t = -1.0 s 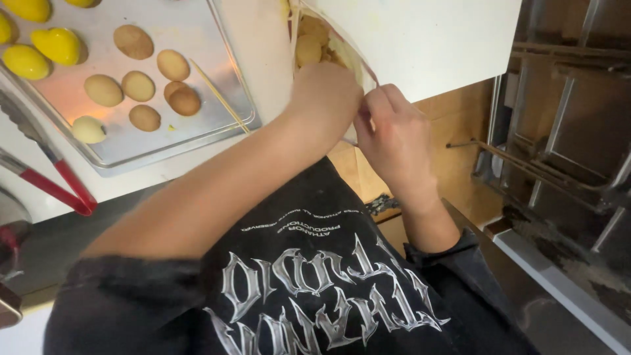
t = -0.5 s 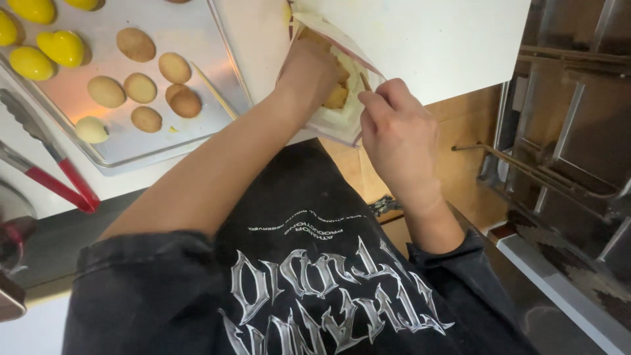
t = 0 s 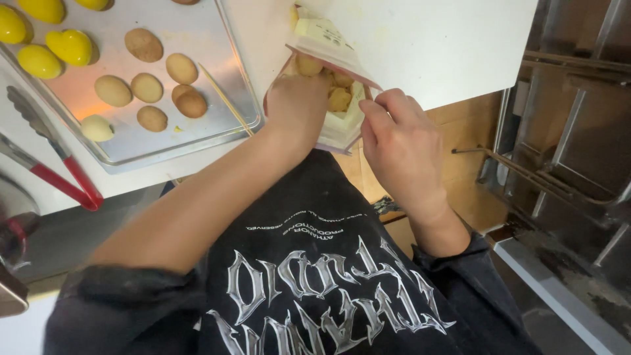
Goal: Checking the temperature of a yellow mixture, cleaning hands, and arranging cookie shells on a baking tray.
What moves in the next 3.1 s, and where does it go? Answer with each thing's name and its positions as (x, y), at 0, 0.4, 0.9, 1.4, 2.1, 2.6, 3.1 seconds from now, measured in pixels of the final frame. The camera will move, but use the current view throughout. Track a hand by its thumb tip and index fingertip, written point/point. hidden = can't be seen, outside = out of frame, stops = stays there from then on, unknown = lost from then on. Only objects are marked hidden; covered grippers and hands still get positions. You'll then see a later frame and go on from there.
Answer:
resealable pouch of cookie shells: (329, 83) (327, 83) (334, 85) (338, 81) (335, 79) (336, 81) (344, 74)
left hand: (307, 106)/(308, 103) (307, 106)/(308, 102) (322, 72)/(325, 69) (331, 81)/(332, 68) (315, 77)/(310, 55) (317, 80)/(309, 66) (342, 167)/(340, 158)
right hand: (369, 118)/(364, 104) (370, 115)/(363, 98) (369, 111)/(361, 99) (378, 101)/(372, 91) (381, 100)/(374, 90) (380, 109)/(372, 95) (403, 92)/(409, 67)

